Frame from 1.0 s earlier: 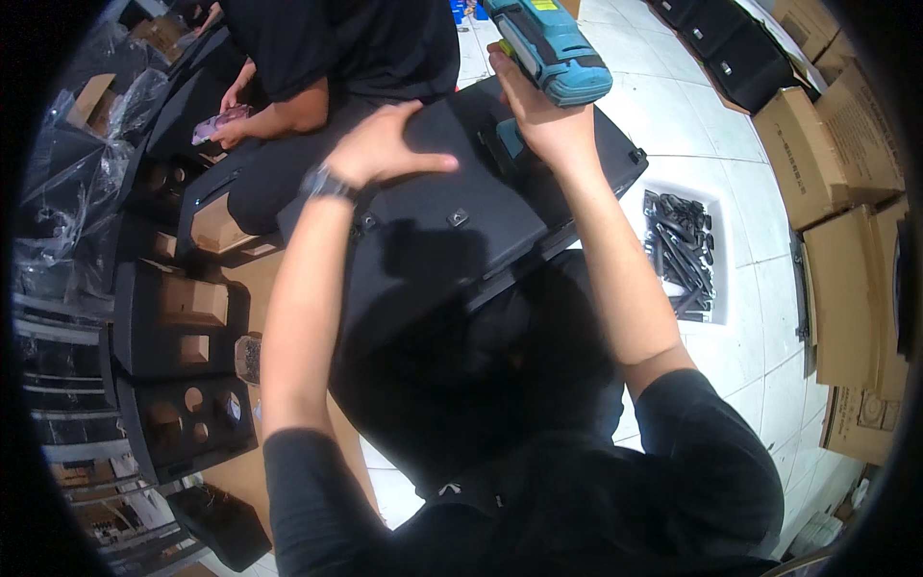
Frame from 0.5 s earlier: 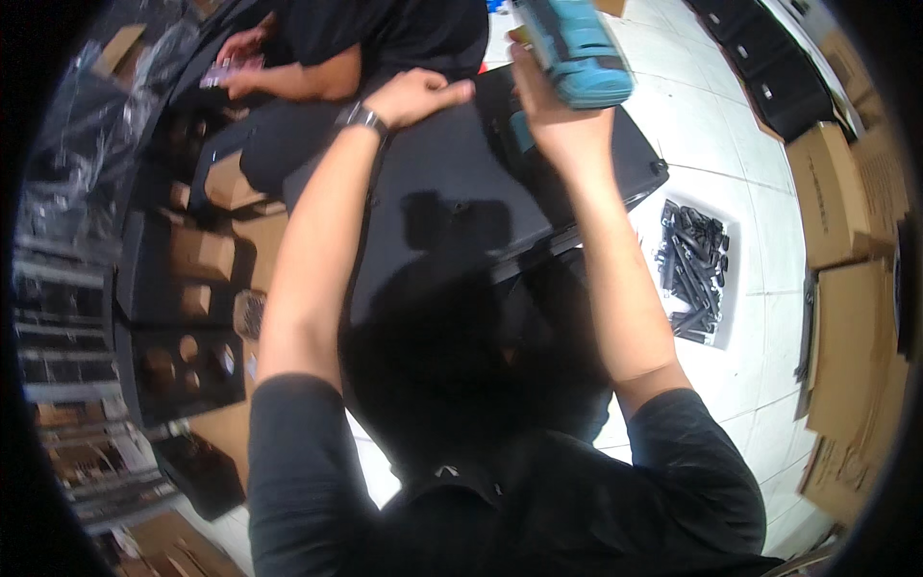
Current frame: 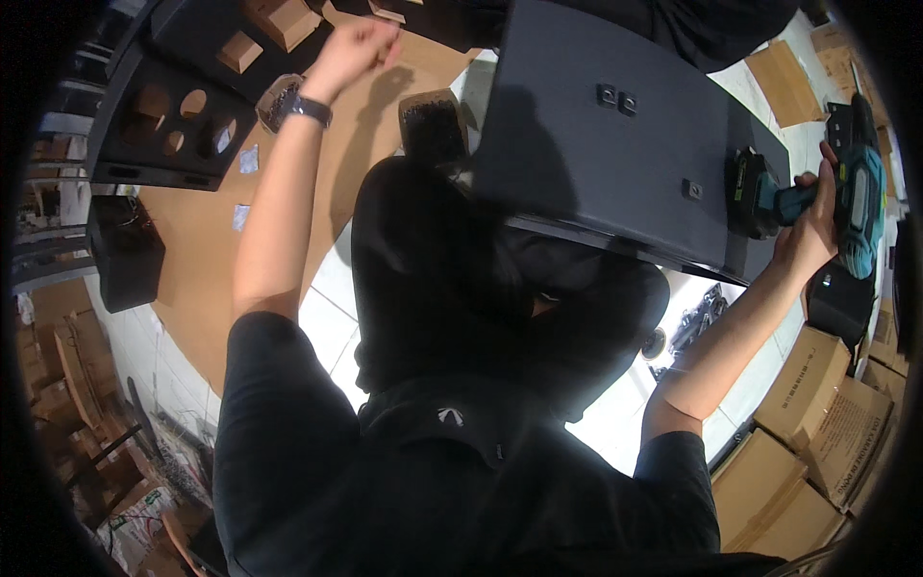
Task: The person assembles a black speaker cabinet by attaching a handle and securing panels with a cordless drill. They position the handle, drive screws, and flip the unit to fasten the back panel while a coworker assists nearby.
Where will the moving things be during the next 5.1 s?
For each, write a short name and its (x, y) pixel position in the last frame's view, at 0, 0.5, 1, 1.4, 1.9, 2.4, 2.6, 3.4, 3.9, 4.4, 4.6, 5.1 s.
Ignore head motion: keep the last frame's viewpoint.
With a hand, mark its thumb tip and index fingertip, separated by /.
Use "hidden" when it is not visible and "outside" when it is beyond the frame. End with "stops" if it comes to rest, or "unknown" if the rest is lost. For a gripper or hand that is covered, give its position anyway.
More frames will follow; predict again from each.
teal cordless drill: (819, 202) (832, 225) (822, 217) (815, 215) (784, 187) (791, 49) (816, 89) (644, 465) (640, 459) (671, 470) stops
small cardboard box of black screws: (433, 130) (440, 134) (375, 152) (373, 150) (390, 147) stops
left hand: (401, 32)/(404, 44) (411, 141)/(405, 135) (351, 159)/(345, 156) (344, 120)/(344, 119) outside (701, 221)/(704, 213) (697, 215)/(694, 206) (691, 215)/(682, 222) (697, 225)/(686, 230) (699, 196)/(682, 181) (702, 211)/(688, 195) (694, 241)/(692, 246)
right hand: (822, 162)/(828, 149) (838, 186)/(837, 166) (839, 190)/(841, 170) (834, 181)/(836, 164) (792, 106)/(790, 92) (776, 73)/(787, 80) (823, 139)/(820, 126) (635, 443)/(641, 444) (631, 433)/(635, 437) (603, 404)/(614, 416) (645, 355)/(651, 353) (641, 340)/(640, 338)

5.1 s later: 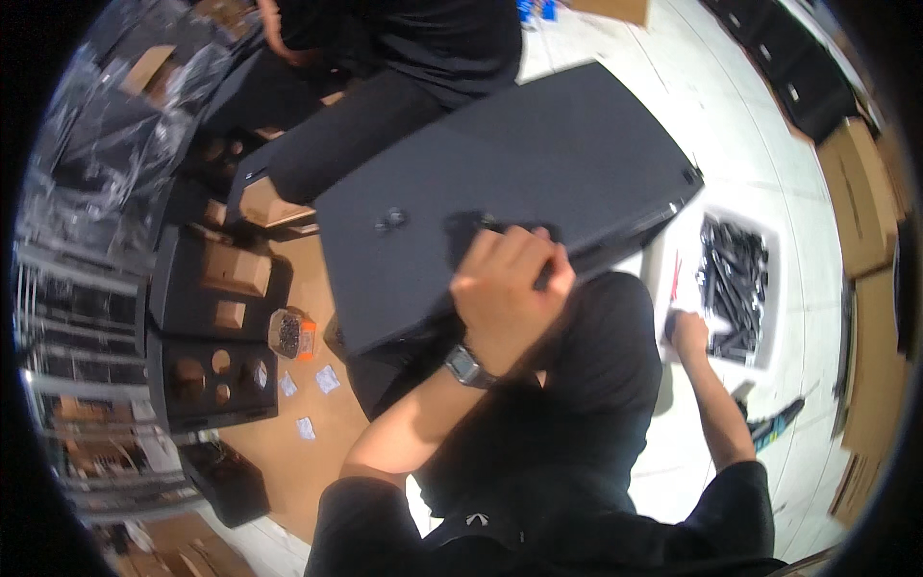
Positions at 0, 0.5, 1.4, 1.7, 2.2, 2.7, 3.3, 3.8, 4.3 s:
left hand: (549, 249)/(545, 257) (560, 249)/(552, 250) (560, 253)/(553, 257) (560, 257)/(553, 258) (533, 249)/(525, 241) (668, 122)/(667, 114) (663, 97)/(665, 93) (675, 186)/(690, 171) (677, 190)/(689, 172)
right hand: (681, 327)/(679, 325) (684, 325)/(681, 319) (746, 250)/(745, 227) (576, 149)/(562, 125) (517, 156)/(525, 149) (529, 160)/(540, 163) (582, 207)/(594, 206) (696, 261)/(695, 253) (704, 184)/(696, 177)

